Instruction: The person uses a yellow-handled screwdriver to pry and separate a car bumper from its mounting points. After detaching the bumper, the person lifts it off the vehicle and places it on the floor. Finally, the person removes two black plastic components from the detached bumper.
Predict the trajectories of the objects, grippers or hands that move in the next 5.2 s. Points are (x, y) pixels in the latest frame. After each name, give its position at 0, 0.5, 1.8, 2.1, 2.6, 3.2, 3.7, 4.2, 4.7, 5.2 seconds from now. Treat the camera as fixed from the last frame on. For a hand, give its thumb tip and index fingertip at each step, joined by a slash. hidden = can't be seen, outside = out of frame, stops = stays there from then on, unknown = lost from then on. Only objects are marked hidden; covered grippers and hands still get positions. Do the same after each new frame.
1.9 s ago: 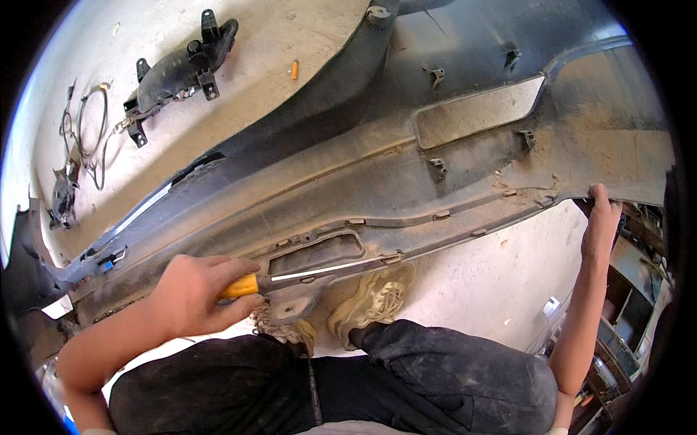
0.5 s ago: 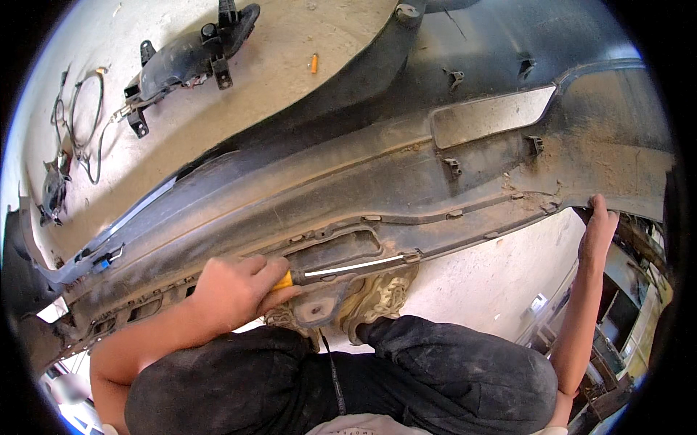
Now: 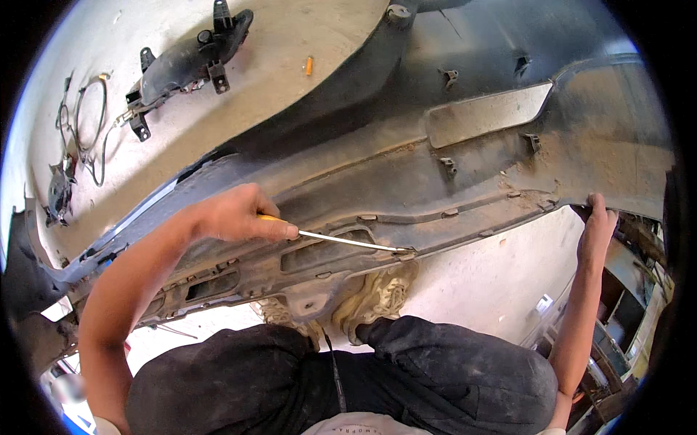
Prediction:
yellow-handled screwdriver: (298, 233) (255, 261) (402, 221) (401, 229) (390, 226) (346, 265) (352, 272) (358, 275) (387, 277) (374, 246)
black car bumper: (218, 196) (240, 196) (237, 224) (243, 232) (221, 217) (231, 212) (229, 212) (226, 215) (228, 214) (225, 209)
left hand: (293, 235)/(266, 236) (238, 288)/(210, 268) (404, 261)/(372, 237) (397, 258)/(374, 237) (393, 249)/(360, 231) (340, 289)/(321, 278) (346, 286)/(322, 288) (357, 283)/(330, 298) (386, 270)/(369, 315) (363, 259)/(320, 268)
right hand: (594, 194)/(591, 201) (590, 191)/(586, 193) (589, 181)/(592, 163) (592, 184)/(591, 176) (589, 199)/(594, 182) (591, 189)/(592, 179) (592, 191)/(593, 180) (594, 193)/(590, 185) stops

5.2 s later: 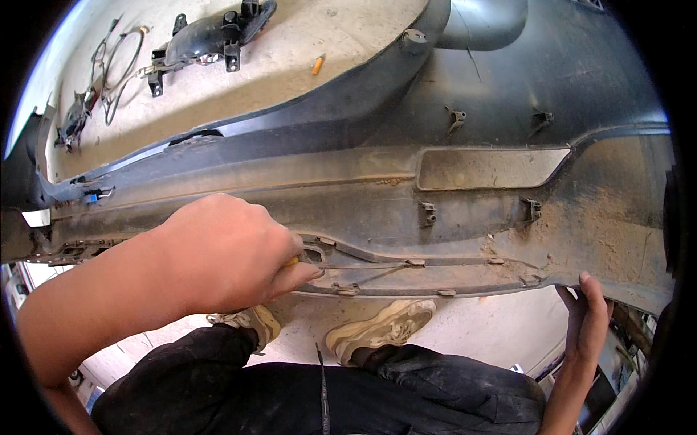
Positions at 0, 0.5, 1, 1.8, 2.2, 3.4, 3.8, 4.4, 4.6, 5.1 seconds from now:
yellow-handled screwdriver: (318, 266) (348, 286) (364, 277) (327, 269) (311, 237) (308, 259) (309, 249) (310, 239) (312, 236) (314, 255)
left hand: (300, 276)/(258, 270) (328, 291)/(280, 334) (354, 278)/(303, 298) (311, 270)/(280, 275) (305, 251)/(274, 234) (290, 276)/(289, 252) (296, 264)/(275, 243) (301, 253)/(271, 234) (302, 250)/(273, 231) (307, 263)/(273, 254)
right hand: (586, 277)/(585, 270) (586, 279)/(583, 281) (582, 281)/(579, 287) stops

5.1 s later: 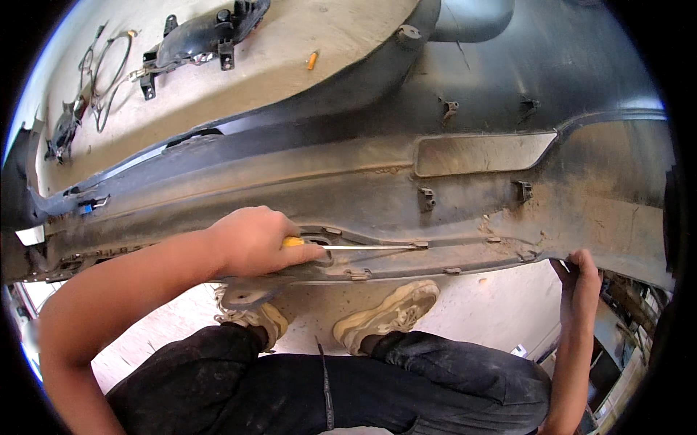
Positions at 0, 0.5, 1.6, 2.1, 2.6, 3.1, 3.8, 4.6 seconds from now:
yellow-handled screwdriver: (321, 247) (317, 246) (403, 273) (393, 268) (424, 178) (551, 226) (376, 235) (127, 193)
black car bumper: (207, 191) (206, 193) (197, 193) (195, 196) (181, 204) (181, 204) (188, 205) (156, 211)
left hand: (316, 255)/(279, 249) (313, 259)/(277, 251) (397, 287)/(360, 292) (395, 289)/(351, 291) (448, 241)/(403, 237) (388, 306)/(368, 247) (269, 300)/(247, 283) (233, 315)/(201, 298)
right hand: (576, 254)/(574, 257) (575, 250)/(572, 253) (561, 257)/(568, 241) (553, 253)/(571, 232) (582, 299)/(620, 275) (547, 227)/(508, 234) (383, 192)/(376, 237) (83, 63)/(188, 245)

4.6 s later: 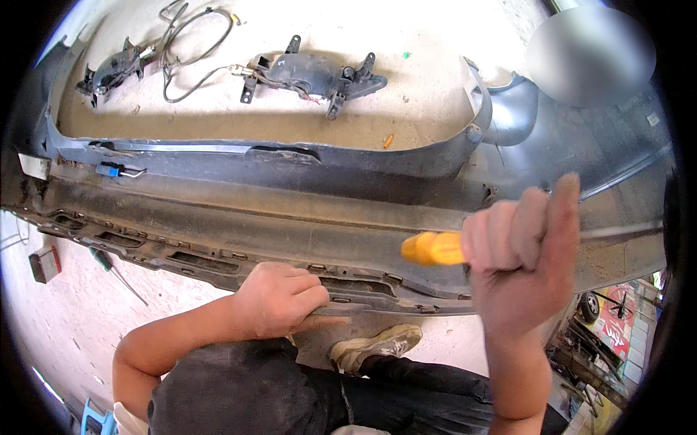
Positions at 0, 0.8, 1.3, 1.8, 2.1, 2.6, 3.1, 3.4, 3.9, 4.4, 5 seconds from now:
yellow-handled screwdriver: (506, 241) (535, 275) (594, 337) (501, 315) (563, 293) (540, 302) (591, 314) (583, 332) (506, 342) (489, 318) (504, 310)
silver bumper trim panel: hidden hidden hidden hidden hidden hidden (212, 278) (212, 278) (212, 278) (187, 275) (204, 254)
left hand: (338, 323)/(313, 306) (336, 320)/(307, 304) (341, 319)/(311, 304) (336, 318)/(305, 306) (328, 320)/(298, 305) (325, 320)/(302, 302) (322, 322)/(299, 304) (320, 322)/(297, 303) (345, 316)/(315, 300) (244, 299)/(237, 291) (182, 260)/(180, 249)
right hand: (518, 202)/(500, 258) (609, 246)/(584, 291) (607, 359)/(590, 381) (520, 313)/(513, 319) (629, 274)/(598, 315) (579, 280)/(560, 306) (639, 293)/(613, 328) (647, 308)/(615, 344) (485, 328)/(491, 315) (472, 321)/(469, 297) (486, 312)/(484, 297)

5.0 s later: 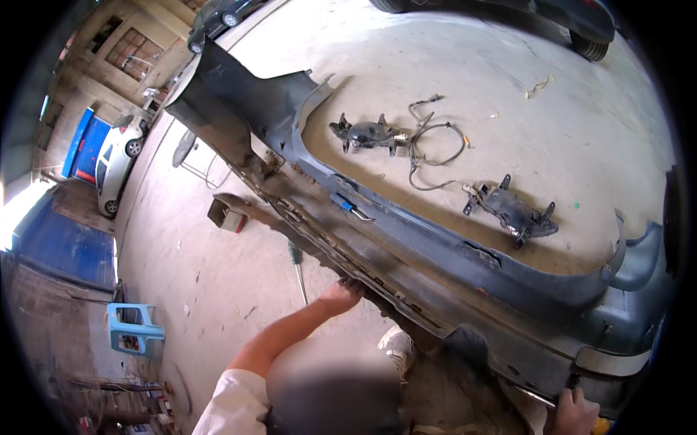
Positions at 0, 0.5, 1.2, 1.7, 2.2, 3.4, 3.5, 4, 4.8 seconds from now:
yellow-handled screwdriver: (568, 413) (557, 400) (535, 391) hidden hidden (557, 368) (562, 363) hidden hidden
black car bumper: (427, 281) (430, 279) (424, 280) (401, 274) (432, 283) stops
silver bumper trim panel: (376, 302) (341, 334) (313, 301) (389, 232) (430, 217) (549, 109) (543, 109) (494, 194) (518, 173)
left hand: (357, 296)/(361, 289) (335, 332)/(340, 327) (377, 327)/(351, 320) (431, 243)/(412, 221) (456, 192)/(435, 168) (496, 143)/(494, 95) (537, 172)/(530, 116) (483, 195)/(494, 202) (406, 99)/(418, 100)
right hand: (554, 412)/(559, 398) (553, 400)/(551, 394) (530, 405)/(539, 398) (523, 364)/(517, 363) (547, 342)/(541, 376) (590, 307)/(583, 337) (592, 307)/(581, 328) (584, 306)/(578, 328) unknown

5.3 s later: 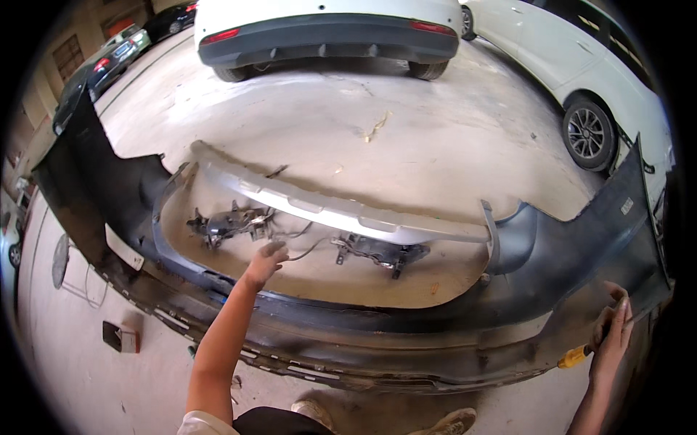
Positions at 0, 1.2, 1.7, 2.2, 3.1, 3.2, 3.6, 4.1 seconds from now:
yellow-handled screwdriver: (586, 350) hidden hidden hidden (495, 324) (493, 321) (478, 322) (397, 380)
black car bumper: (332, 343) (302, 337) (297, 334) (297, 336) (308, 337) stops
blue-handled pry tool: hidden (233, 305) (166, 318) (197, 400) (197, 413) stops
small brown flat fragment: hidden (236, 382) (236, 382) (236, 382) (238, 392) (240, 395) (231, 383) (240, 392)
left hand: (285, 251)/(284, 245) (229, 303)/(228, 300) (179, 328)/(172, 326) (214, 402)/(201, 400) (240, 398)/(237, 387) (240, 397)/(240, 392) (232, 393)/(233, 390) (313, 400)/(313, 379)
right hand: (625, 299)/(611, 289) (512, 343)/(511, 333) (499, 341)/(496, 331) (466, 330)/(461, 321) (488, 316)/(489, 328) (488, 309)/(485, 327) (499, 296)/(485, 321) (411, 366)/(385, 389)

